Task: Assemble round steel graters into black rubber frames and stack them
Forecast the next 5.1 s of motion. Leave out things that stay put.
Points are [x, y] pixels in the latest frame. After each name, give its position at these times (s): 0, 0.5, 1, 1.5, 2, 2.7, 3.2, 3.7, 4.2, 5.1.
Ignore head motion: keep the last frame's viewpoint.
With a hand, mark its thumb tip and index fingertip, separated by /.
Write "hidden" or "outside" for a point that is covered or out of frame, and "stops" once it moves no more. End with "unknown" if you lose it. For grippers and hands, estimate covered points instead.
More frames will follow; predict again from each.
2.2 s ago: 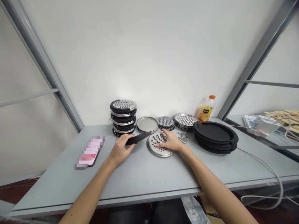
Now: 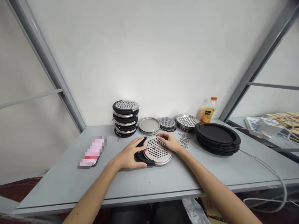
round perforated steel grater: [157, 150] [156, 150] [153, 149] [153, 149] [154, 148] [151, 149] stops
left hand: [146, 167]/[149, 147] [143, 165]/[145, 144] [145, 166]/[145, 139] [144, 165]/[143, 139] [142, 163]/[142, 139] [142, 164]/[142, 138] [141, 162]/[138, 139] [139, 162]/[138, 139] [141, 162]/[141, 138] [142, 163]/[143, 138]
right hand: [158, 137]/[156, 137] [156, 147]/[152, 140] [154, 143]/[149, 140] [156, 142]/[152, 134] [166, 157]/[156, 136] [161, 162]/[155, 138] [161, 161]/[155, 135] [160, 162]/[154, 137] stops

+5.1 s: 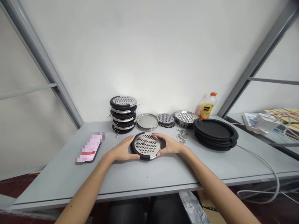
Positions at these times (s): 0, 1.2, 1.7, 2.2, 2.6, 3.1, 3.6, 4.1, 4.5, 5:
black round rubber frame: [145, 147] [144, 146] [145, 146] [145, 145] [144, 139] [146, 135] [146, 141] stops
round perforated steel grater: [148, 145] [147, 144] [148, 144] [148, 142] [149, 136] [151, 130] [148, 137] [148, 141] stops
left hand: [140, 158]/[141, 134] [141, 158]/[141, 134] [138, 160]/[140, 134] [139, 155]/[139, 136] [137, 142]/[140, 137] [137, 141]/[139, 137] [140, 151]/[141, 135] [142, 154]/[147, 142] stops
right hand: [158, 157]/[152, 135] [157, 156]/[151, 135] [158, 154]/[151, 134] [158, 149]/[152, 134] [158, 139]/[155, 131] [159, 135]/[155, 128] [157, 140]/[154, 134] [156, 151]/[151, 134] [155, 154]/[150, 135] [155, 154]/[150, 134]

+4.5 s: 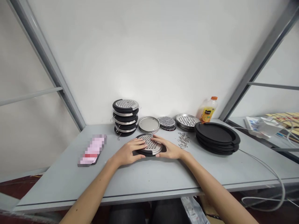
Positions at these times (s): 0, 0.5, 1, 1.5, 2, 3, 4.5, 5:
black round rubber frame: [148, 146] [148, 146] [148, 143] [153, 142] [147, 152] [147, 148] stops
round perforated steel grater: [150, 144] [150, 144] [151, 137] [150, 146] [150, 155] [148, 150] stops
small metal hook: hidden hidden hidden hidden hidden hidden [179, 128] [165, 132]
left hand: [145, 158]/[148, 146] [145, 157]/[148, 146] [138, 139]/[142, 139] [146, 153]/[141, 130] [145, 163]/[147, 142] [144, 166]/[144, 140] [144, 165]/[144, 141] unknown
right hand: [157, 158]/[152, 138] [157, 157]/[152, 138] [159, 141]/[155, 134] [162, 133]/[159, 133] [154, 149]/[151, 139] [156, 160]/[152, 137] [178, 129]/[178, 129] [164, 134]/[164, 134]

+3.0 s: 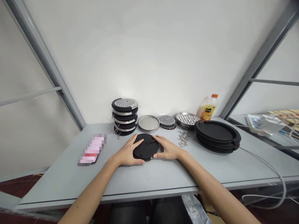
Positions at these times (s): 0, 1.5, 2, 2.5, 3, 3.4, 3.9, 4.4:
black round rubber frame: [146, 147] [145, 146] [145, 146] [145, 146] [146, 156] [148, 154] [150, 152] [151, 153]
small metal hook: hidden [178, 127] [164, 131] [160, 137] [159, 137] [156, 137] [150, 134] [147, 136]
right hand: [155, 158]/[152, 135] [177, 127]/[178, 127] [164, 132]/[163, 132] [161, 136]/[159, 135] [161, 137]/[158, 134] [159, 137]/[156, 136] [152, 133]/[150, 133] [150, 137]/[146, 136]

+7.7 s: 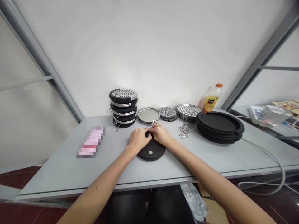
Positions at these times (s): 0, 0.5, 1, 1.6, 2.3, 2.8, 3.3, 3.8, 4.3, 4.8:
black round rubber frame: [151, 146] [151, 147] [151, 146] [151, 146] [151, 145] [150, 142] [142, 128] [154, 128] [147, 137] [146, 139]
round perforated steel grater: hidden hidden hidden hidden hidden hidden [142, 133] [158, 127] [150, 137] [149, 138]
left hand: [149, 135]/[149, 131] [149, 134]/[149, 130] [150, 135]/[149, 129] [150, 134]/[151, 128] [146, 163]/[148, 129] [146, 159]/[148, 129] [127, 121]/[137, 123] [130, 124]/[132, 123] [131, 125]/[133, 123] [127, 121]/[132, 123]
right hand: [151, 131]/[147, 133] [152, 131]/[148, 133] [152, 131]/[148, 134] [155, 129]/[150, 129] [152, 127]/[151, 124] [154, 123]/[152, 123] [152, 136]/[147, 129] [162, 119]/[158, 122] [154, 125]/[153, 130] [152, 131]/[150, 129]

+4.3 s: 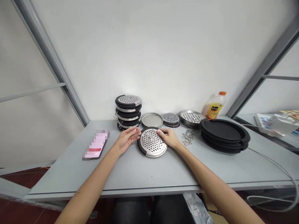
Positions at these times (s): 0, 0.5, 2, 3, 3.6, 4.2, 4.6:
black round rubber frame: [151, 142] [150, 144] [149, 144] [152, 133] [150, 132] stops
round perforated steel grater: [153, 142] [152, 144] [151, 144] [154, 127] [152, 129] [150, 130] hidden
small metal hook: hidden hidden hidden [165, 143] [163, 142] [160, 143] [156, 148]
left hand: [136, 129]/[138, 128] [131, 126]/[136, 128] [122, 123]/[144, 132] [145, 138]/[141, 125] [143, 136]/[141, 125] [143, 138]/[144, 129] [147, 141]/[144, 127]
right hand: [157, 131]/[157, 135] [156, 137]/[153, 134] [155, 160]/[147, 136] [165, 124]/[153, 130] [160, 132]/[155, 130] [159, 137]/[156, 129] [161, 129]/[157, 126]

